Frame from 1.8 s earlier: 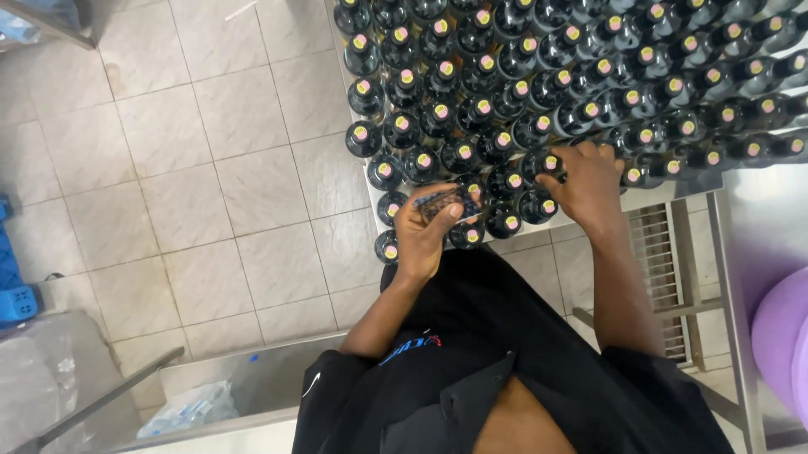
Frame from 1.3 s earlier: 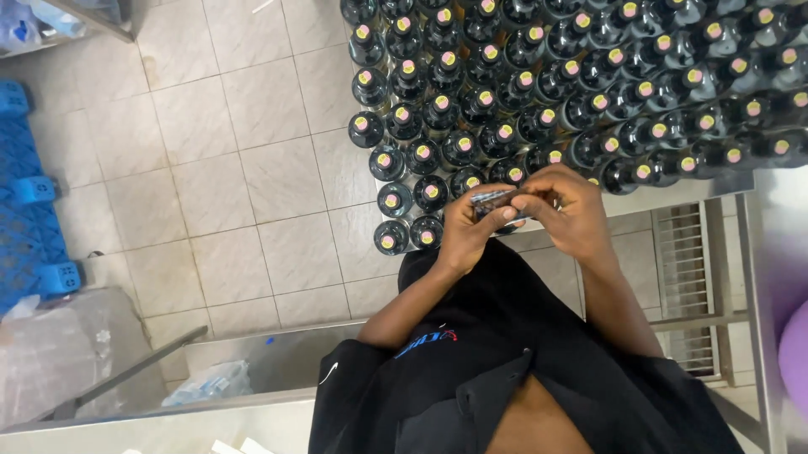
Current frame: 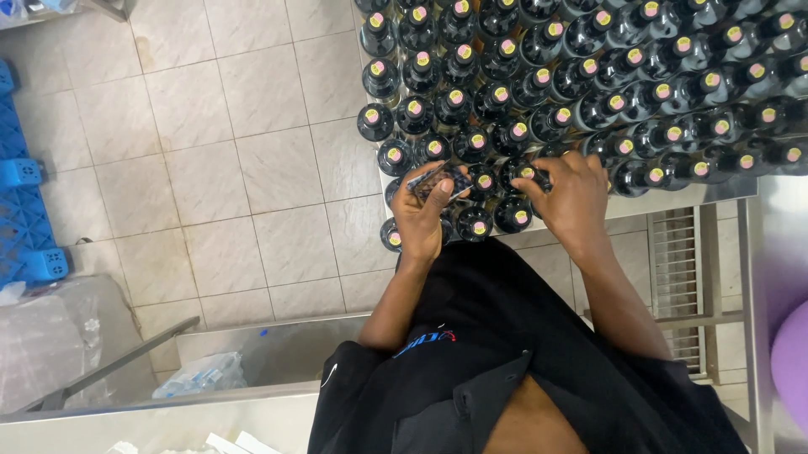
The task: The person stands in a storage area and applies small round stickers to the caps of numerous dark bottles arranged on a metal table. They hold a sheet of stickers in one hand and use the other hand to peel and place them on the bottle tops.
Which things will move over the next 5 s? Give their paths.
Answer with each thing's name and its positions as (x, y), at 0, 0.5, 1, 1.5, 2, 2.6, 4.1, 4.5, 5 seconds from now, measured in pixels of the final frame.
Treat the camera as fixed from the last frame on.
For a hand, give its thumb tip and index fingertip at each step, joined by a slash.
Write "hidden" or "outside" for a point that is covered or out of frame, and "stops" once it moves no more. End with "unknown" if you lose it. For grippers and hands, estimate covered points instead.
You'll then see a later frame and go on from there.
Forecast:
stack of clear black-patterned plastic seals: (437, 184) (469, 191) (451, 199) (415, 195) (415, 192) (454, 197) (378, 193) (385, 193) (400, 214)
clear plastic seal: hidden hidden (506, 178) (487, 179) (485, 181) hidden hidden hidden hidden
left hand: (449, 181)/(443, 162) (485, 191)/(478, 168) (470, 200)/(460, 177) (428, 192)/(418, 173) (429, 191)/(421, 171) (472, 202)/(462, 176) (388, 193)/(378, 175) (400, 192)/(391, 172) (425, 222)/(414, 193)
right hand: (517, 182)/(536, 167) (512, 193)/(538, 152) (515, 168)/(526, 168) (488, 174)/(502, 177) (480, 198)/(494, 171) (471, 206)/(480, 178) (439, 201)/(450, 182) (445, 208)/(450, 167) (422, 200)/(426, 197)

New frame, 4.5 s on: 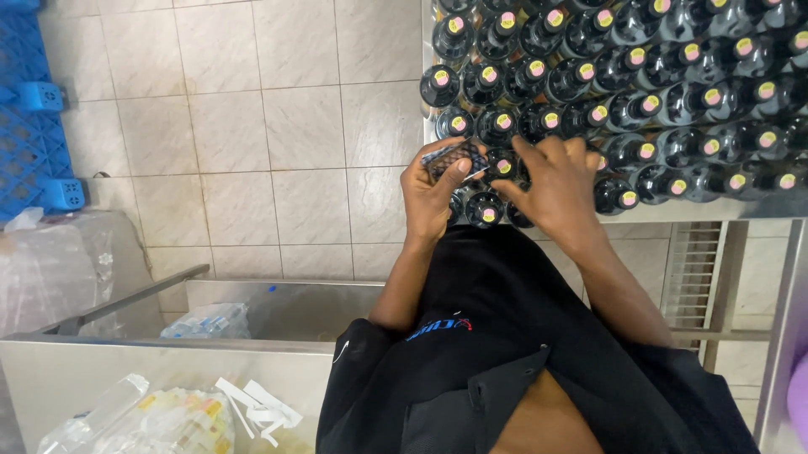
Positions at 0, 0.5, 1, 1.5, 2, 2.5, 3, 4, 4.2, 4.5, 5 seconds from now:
stack of clear black-patterned plastic seals: (452, 161) (466, 186) (382, 221) (386, 262) (358, 183) (401, 178) (392, 179) outside outside outside outside
left hand: (470, 163)/(462, 139) (492, 197)/(484, 166) (396, 216)/(380, 200) (398, 259)/(385, 245) (372, 183)/(365, 164) (409, 192)/(421, 166) (402, 195)/(413, 174) outside outside outside outside
right hand: (502, 186)/(517, 143) (493, 174)/(497, 172) (470, 147)/(496, 157) (449, 157)/(474, 148) (447, 185)/(457, 156) (398, 196)/(430, 194) (427, 197)/(429, 198) (456, 124)/(448, 143) (449, 120)/(447, 148) (430, 116)/(444, 146) (427, 108)/(448, 138)

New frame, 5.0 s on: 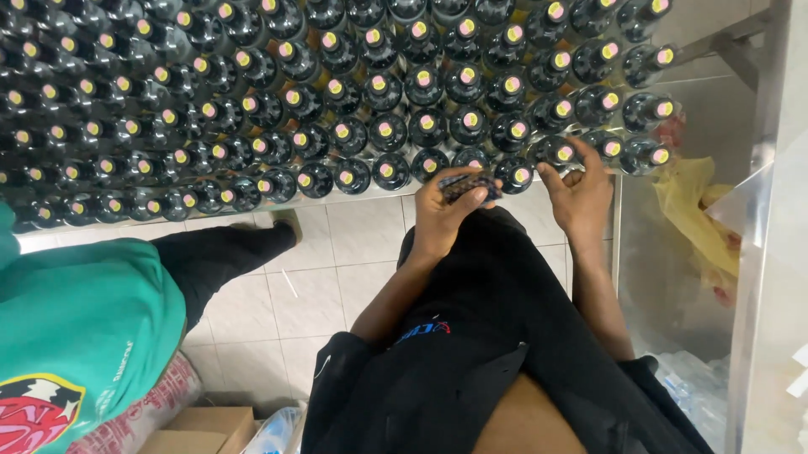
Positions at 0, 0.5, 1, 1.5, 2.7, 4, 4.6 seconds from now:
stack of clear black-patterned plastic seals: (468, 188) (526, 200) (504, 183) (473, 186) (548, 153) (499, 146) (529, 125)
clear plastic seal: hidden hidden (587, 104) (566, 105) hidden hidden hidden
left hand: (488, 191)/(483, 169) (545, 212)/(541, 183) (526, 179)/(509, 160) (493, 178)/(476, 165) (575, 156)/(564, 131) (520, 143)/(512, 124) (558, 128)/(545, 105)
right hand: (541, 169)/(569, 145) (555, 195)/(558, 190) (589, 89)/(609, 100) (563, 93)/(581, 98) (579, 139)/(582, 131) (553, 80)/(569, 48) (555, 118)/(563, 107)

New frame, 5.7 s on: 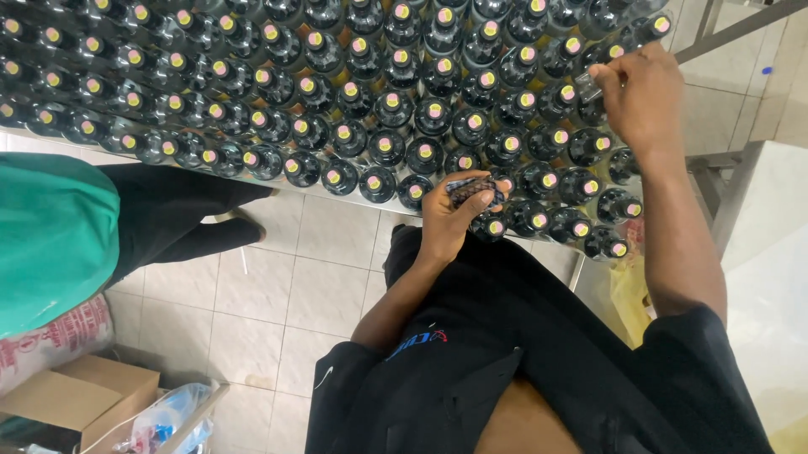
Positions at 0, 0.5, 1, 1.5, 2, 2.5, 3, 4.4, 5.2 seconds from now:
stack of clear black-patterned plastic seals: (473, 192) (476, 190) (481, 184) (508, 190) (489, 191) (464, 191) (467, 187) (504, 185) (457, 186)
clear plastic seal: (588, 86) (562, 98) (565, 93) hidden hidden hidden hidden hidden hidden
clear plastic seal: hidden hidden hidden hidden (607, 54) (581, 39) (574, 47) hidden hidden
clear plastic seal: hidden hidden hidden hidden hidden hidden hidden (542, 179) outside
left hand: (489, 194)/(487, 176) (491, 195)/(491, 176) (498, 186)/(498, 169) (524, 205)/(523, 174) (506, 195)/(508, 176) (479, 192)/(479, 174) (483, 191)/(482, 172) (526, 191)/(526, 170) (472, 185)/(472, 168)
right hand: (593, 65)/(606, 80) (553, 92)/(580, 88) (556, 107)/(594, 57) (531, 185)/(532, 178) (617, 45)/(640, 88) (590, 11)/(618, 56) (557, 57)/(591, 39) (552, 165)/(548, 159) outside

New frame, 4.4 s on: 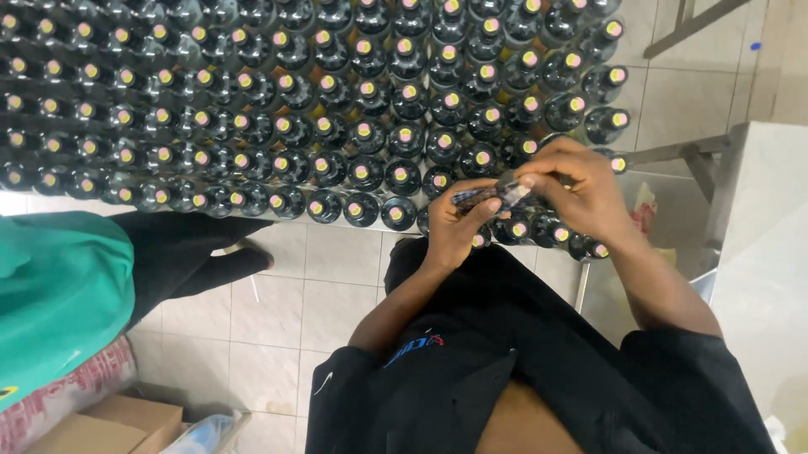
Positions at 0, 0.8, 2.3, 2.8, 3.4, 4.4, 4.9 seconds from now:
stack of clear black-patterned plastic seals: (478, 198) (434, 203) (437, 202) (443, 200) (501, 206) (478, 233) (504, 280)
clear plastic seal: (514, 189) outside (543, 2) (543, 2) hidden hidden hidden
left hand: (499, 202)/(498, 182) (447, 202)/(447, 185) (450, 202)/(450, 185) (457, 204)/(455, 185) (524, 211)/(518, 186) (491, 228)/(476, 218) (509, 271)/(490, 266)
right hand: (522, 175)/(517, 169) outside/(580, 4) (529, 13)/outside (525, 15)/outside (523, 207)/(522, 191) unknown

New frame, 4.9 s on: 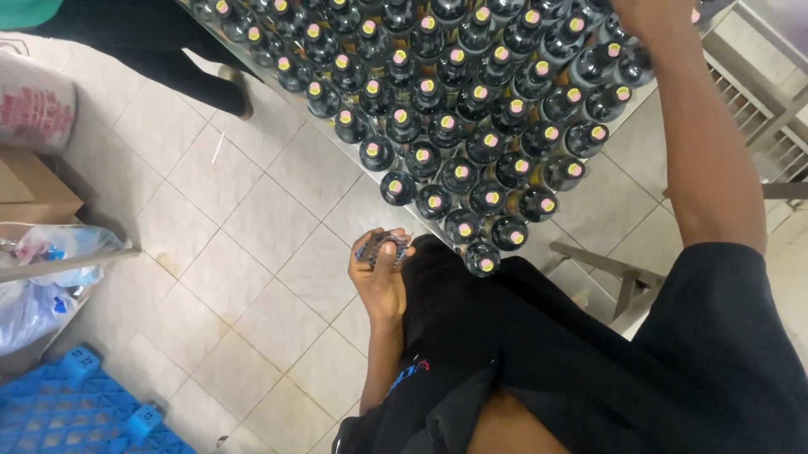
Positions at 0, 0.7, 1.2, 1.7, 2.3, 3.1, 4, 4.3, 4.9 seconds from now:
stack of clear black-patterned plastic seals: (383, 248) (427, 218) (445, 256) (387, 288) (352, 251) (361, 226) (355, 224) (395, 216) (389, 223)
clear plastic seal: hidden hidden (465, 225) (404, 161) (404, 187) (404, 183) (397, 191) hidden hidden
left hand: (391, 243)/(381, 231) (440, 225)/(439, 206) (469, 250)/(455, 234) (399, 284)/(387, 274) (365, 247)/(356, 231) (372, 220)/(363, 206) (367, 216)/(357, 200) (412, 218)/(399, 193) (400, 223)/(394, 205)

